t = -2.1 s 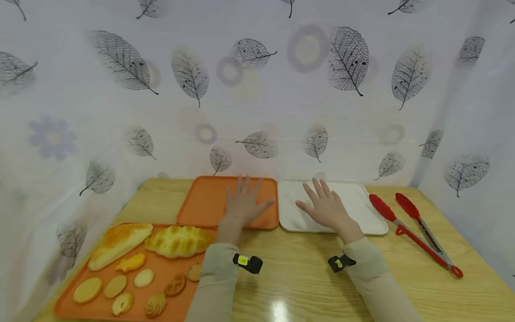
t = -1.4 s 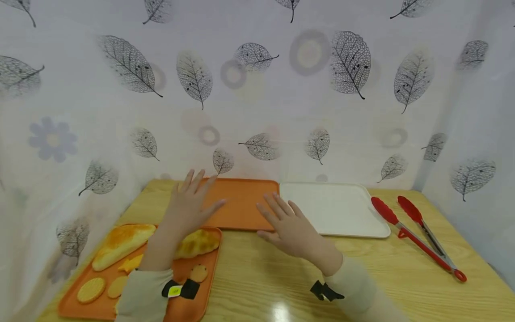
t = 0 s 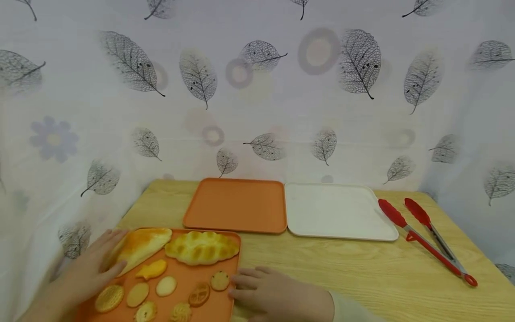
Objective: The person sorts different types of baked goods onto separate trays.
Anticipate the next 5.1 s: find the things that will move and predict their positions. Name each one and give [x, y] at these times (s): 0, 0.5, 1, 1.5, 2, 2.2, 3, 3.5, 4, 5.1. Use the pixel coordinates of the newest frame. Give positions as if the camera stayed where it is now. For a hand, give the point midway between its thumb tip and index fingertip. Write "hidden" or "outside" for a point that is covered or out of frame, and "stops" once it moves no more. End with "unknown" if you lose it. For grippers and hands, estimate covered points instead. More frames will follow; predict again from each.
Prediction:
large orange tray: [163, 276] [199, 279] [241, 284] [282, 284] [298, 281] [304, 280] stops
red and steel tongs: [429, 240] [429, 240] [429, 240] [429, 240] [429, 240] [429, 240] [428, 235] [427, 235] [427, 234] [428, 209]
long ridged croissant: [202, 248] [231, 252] [266, 255] [301, 255] [314, 252] [319, 251] stops
triangular pastry: [142, 247] [167, 252] [203, 257] [241, 256] [255, 252] [259, 251] stops
fish-shaped cookie: [152, 269] [183, 275] [222, 281] [260, 279] [275, 275] [281, 273] stops
round dotted cracker: [109, 298] [143, 306] [186, 312] [230, 309] [246, 304] [252, 303] stops
left hand: [129, 245] [146, 264] [183, 274] [221, 276] unknown
right hand: [234, 308] [274, 309] [320, 312] [362, 304] [379, 286] [375, 259] [421, 218] [428, 239] [429, 241] [432, 215]

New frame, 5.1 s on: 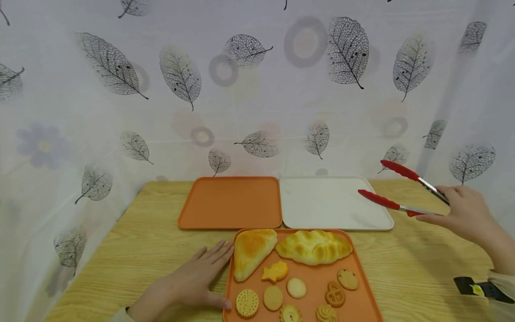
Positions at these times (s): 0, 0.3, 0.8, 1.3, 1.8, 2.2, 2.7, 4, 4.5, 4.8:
red and steel tongs: [422, 199] [403, 206] [378, 224] [368, 238] [367, 239] [368, 238] [371, 234] [364, 205] [339, 189] [323, 181]
long ridged croissant: [314, 246] [314, 246] [314, 246] [314, 246] [314, 246] [314, 246] [316, 243] [306, 214] [286, 200] [273, 190]
right hand: [427, 205] [407, 212] [382, 226] [370, 238] [368, 240] [368, 239] [373, 236] [367, 208] [341, 192] [324, 182]

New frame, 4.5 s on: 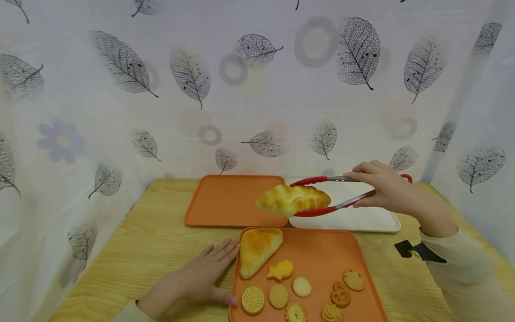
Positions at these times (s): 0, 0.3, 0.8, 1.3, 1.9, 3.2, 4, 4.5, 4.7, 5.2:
red and steel tongs: [348, 191] [331, 182] [305, 173] [293, 176] [291, 179] [306, 189] [315, 223] [305, 227] stops
long ridged croissant: [294, 199] [281, 190] [264, 183] [257, 188] stops
right hand: [349, 193] [331, 183] [307, 175] [293, 179] [290, 180] [308, 190] [318, 222] [307, 227] stops

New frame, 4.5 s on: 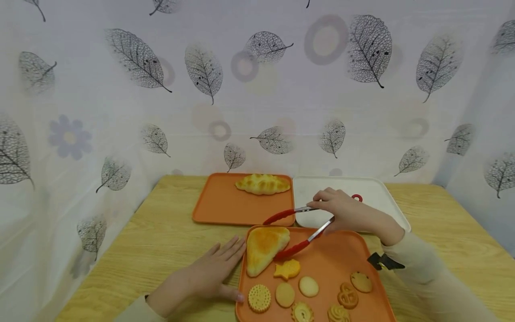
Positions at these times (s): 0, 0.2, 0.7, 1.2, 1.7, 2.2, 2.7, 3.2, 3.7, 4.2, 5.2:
red and steel tongs: [312, 222] [312, 222] [313, 220] [330, 214] [333, 196] [313, 182] [288, 179] [273, 182] [260, 184] [262, 184] [309, 188]
triangular pastry: [266, 247] [265, 246] [265, 245] [279, 235] [281, 214] [265, 201] [248, 198] [234, 198] [223, 200] stops
right hand: [314, 222] [313, 222] [315, 220] [331, 215] [334, 198] [314, 184] [290, 181] [273, 182] [261, 187] [262, 187] [308, 190]

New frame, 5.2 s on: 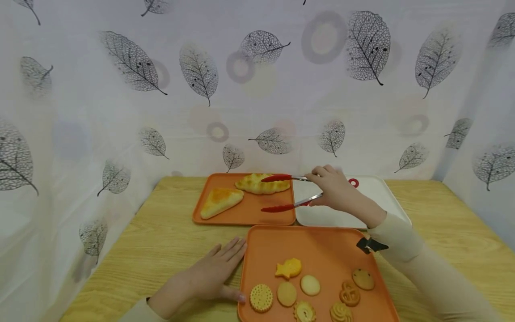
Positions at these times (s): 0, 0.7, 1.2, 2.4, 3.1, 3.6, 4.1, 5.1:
red and steel tongs: [307, 190] [336, 219] [340, 237] [340, 242] [362, 221] [379, 207] [399, 195] [420, 196]
fish-shaped cookie: [289, 267] [289, 267] [289, 267] [290, 264] [308, 231] [321, 211] [341, 190] [371, 181]
right hand: [307, 192] [338, 222] [342, 239] [341, 246] [365, 224] [382, 212] [400, 199] [420, 197]

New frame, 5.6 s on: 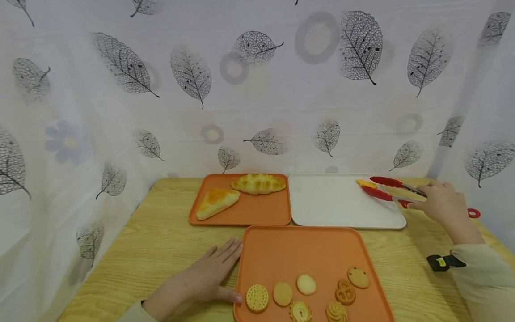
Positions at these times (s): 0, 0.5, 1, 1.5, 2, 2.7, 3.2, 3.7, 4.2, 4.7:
red and steel tongs: [414, 196] [417, 191] [400, 193] [366, 212] [338, 237] [314, 276] [314, 280] [316, 272] [337, 237] [377, 212]
round dotted cracker: [257, 298] [257, 298] [257, 298] [257, 298] [257, 298] [257, 298] [261, 301] [264, 292] [280, 247] [316, 207]
right hand: [415, 198] [416, 190] [398, 195] [367, 214] [338, 239] [319, 276] [317, 280] [318, 273] [339, 241] [379, 217]

